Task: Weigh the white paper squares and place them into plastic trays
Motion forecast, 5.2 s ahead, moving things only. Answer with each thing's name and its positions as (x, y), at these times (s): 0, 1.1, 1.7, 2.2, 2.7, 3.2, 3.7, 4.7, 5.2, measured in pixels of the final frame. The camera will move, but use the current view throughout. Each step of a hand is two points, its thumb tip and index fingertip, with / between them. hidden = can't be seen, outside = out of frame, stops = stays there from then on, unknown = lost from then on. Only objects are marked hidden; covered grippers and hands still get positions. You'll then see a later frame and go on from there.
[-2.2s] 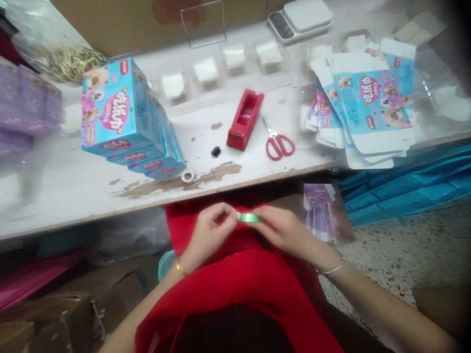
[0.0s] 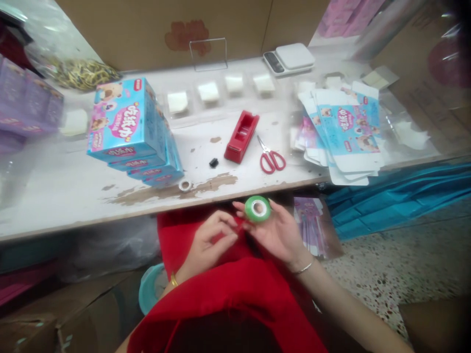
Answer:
green tape roll: (258, 209) (259, 200) (248, 218) (251, 220) (248, 222) (246, 220) (247, 220) (248, 223) (247, 228)
left hand: (235, 237)/(235, 245) (228, 218)/(218, 239) (220, 209)/(216, 201) (244, 225)/(245, 222) (245, 225)/(242, 225) (244, 222)/(239, 223) (243, 222)/(239, 220) (242, 226)/(241, 225) (241, 229)/(239, 230)
right hand: (266, 199)/(249, 204) (259, 201)/(261, 189) (243, 236)/(249, 205) (261, 218)/(250, 217) (253, 221)/(243, 220) (251, 218)/(242, 218) (248, 220)/(240, 220) (251, 223)/(243, 226) (250, 227)/(243, 229)

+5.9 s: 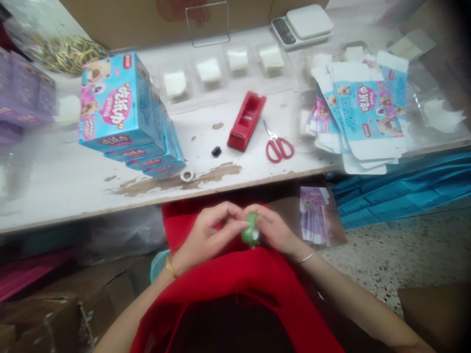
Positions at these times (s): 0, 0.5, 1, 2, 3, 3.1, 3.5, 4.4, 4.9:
green tape roll: (251, 229) (251, 234) (253, 233) (253, 238) (255, 239) (256, 239) (261, 245) (257, 243) (254, 246)
left hand: (246, 224)/(243, 225) (238, 218)/(237, 222) (240, 227)/(240, 229) (244, 227)/(240, 236) (249, 232)/(244, 237) (251, 233)/(244, 239) (256, 228)/(249, 238) (249, 237)/(244, 242) (243, 230)/(239, 234)
right hand: (254, 216)/(243, 220) (252, 216)/(239, 223) (253, 215)/(239, 222) (249, 220)/(237, 229) (252, 218)/(241, 231) (254, 218)/(241, 232) (255, 224)/(248, 240) (254, 224)/(244, 237) (252, 228)/(240, 240)

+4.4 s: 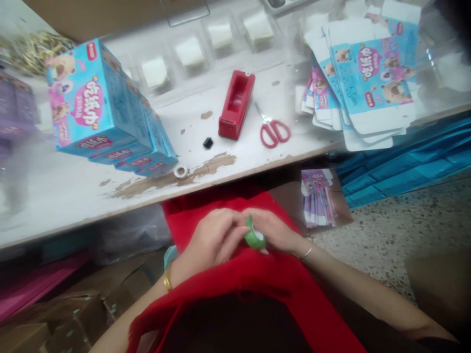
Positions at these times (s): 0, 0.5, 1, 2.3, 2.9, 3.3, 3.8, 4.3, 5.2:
green tape roll: (254, 234) (252, 237) (245, 223) (243, 219) (217, 184) (218, 172) (240, 156) (242, 157) (234, 175)
small black tape dispenser hub: (208, 143) (208, 143) (208, 143) (208, 143) (208, 143) (208, 143) (208, 143) (227, 160) (234, 175)
left hand: (245, 230)/(241, 235) (238, 223)/(235, 227) (241, 221)/(237, 229) (215, 202)/(206, 217) (200, 189)/(196, 204) (177, 189)/(193, 193) (205, 152)/(201, 145) (228, 165)/(232, 168) (230, 167)/(229, 178)
right hand: (249, 215)/(242, 229) (248, 220)/(238, 232) (243, 223)/(239, 213) (245, 230)/(245, 212) (222, 183)/(211, 174) (225, 163)/(218, 165) (247, 144)/(235, 147) (253, 141)/(236, 147) (240, 160)/(227, 166)

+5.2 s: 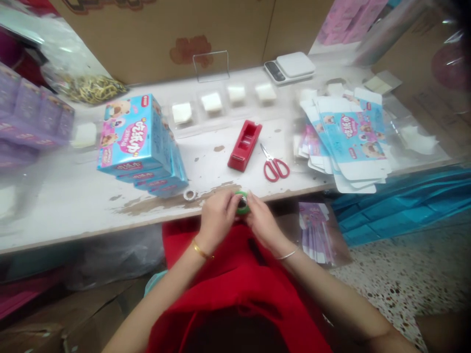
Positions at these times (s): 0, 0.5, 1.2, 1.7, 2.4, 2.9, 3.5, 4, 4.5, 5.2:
small black tape dispenser hub: (241, 203) hidden hidden (245, 202) (244, 203) (245, 196) (246, 201) (249, 195) (243, 196) (243, 203)
left hand: (239, 196)/(236, 206) (240, 204)/(235, 206) (243, 208)/(242, 211) (240, 201)/(239, 199) (241, 198)/(236, 205) (236, 213)/(234, 202) (234, 200)/(231, 199) (239, 219)/(239, 224) (232, 222)/(231, 228) (218, 206)/(216, 204)
right hand: (249, 191)/(237, 195) (245, 192)/(234, 200) (247, 194)/(236, 207) (242, 201)/(237, 200) (241, 198)/(238, 200) (248, 190)/(237, 197) (247, 193)/(237, 195) (248, 189)/(236, 195) (250, 186)/(244, 190) (247, 190)/(242, 193)

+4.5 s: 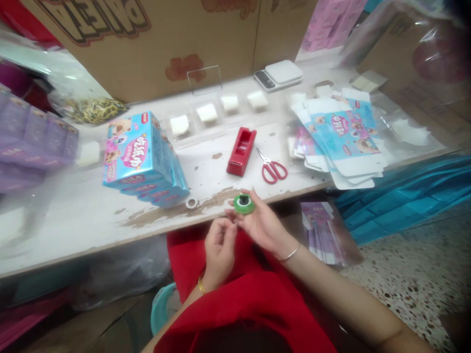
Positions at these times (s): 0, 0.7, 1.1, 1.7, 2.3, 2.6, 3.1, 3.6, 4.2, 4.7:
green tape roll: (244, 204) (243, 208) (238, 217) (238, 208) (239, 208) (238, 207) (236, 205) (237, 198) (241, 195) (245, 205)
small black tape dispenser hub: (244, 200) (243, 207) (240, 220) (238, 210) (239, 209) (238, 208) (236, 205) (237, 197) (241, 194) (242, 202)
left hand: (234, 226)/(234, 232) (220, 211)/(218, 210) (240, 219)/(239, 215) (235, 214)/(238, 212) (237, 212)/(239, 210) (235, 212)/(236, 210) (235, 209)/(236, 208) (226, 209)/(231, 216) (242, 210)/(241, 220) (241, 221)/(241, 231)
right hand: (249, 190)/(244, 194) (247, 194)/(242, 197) (241, 206)/(237, 207) (237, 214)/(237, 207) (238, 213)/(239, 208) (237, 212)/(235, 207) (235, 208)/(235, 206) (253, 191)/(239, 195) (252, 196)/(242, 191) (255, 203)/(253, 191)

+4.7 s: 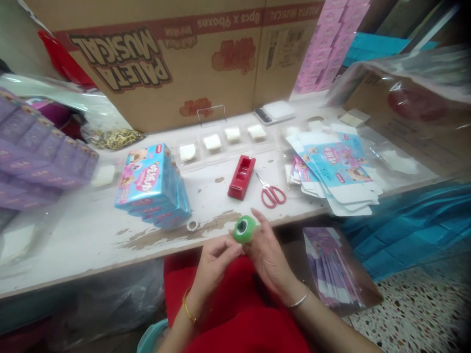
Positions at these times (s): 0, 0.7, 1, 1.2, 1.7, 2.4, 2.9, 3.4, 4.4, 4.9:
green tape roll: (244, 229) (246, 235) (249, 234) (249, 232) (245, 194) (246, 159) (242, 165) stops
small black tape dispenser hub: (241, 227) (242, 230) (247, 230) (247, 228) (242, 191) hidden hidden hidden hidden hidden
left hand: (240, 247)/(240, 257) (240, 244)/(242, 255) (246, 246)/(247, 258) (243, 244)/(244, 259) (236, 216)/(239, 230) (233, 188)/(237, 200) (231, 184)/(236, 196) (232, 185)/(237, 196) (232, 187)/(237, 197) (232, 190)/(237, 199)
right hand: (253, 228)/(252, 216) (253, 224)/(252, 227) (256, 226)/(254, 222) (254, 225)/(254, 218) (243, 198)/(248, 185) (238, 163)/(243, 151) (236, 169)/(239, 158) stops

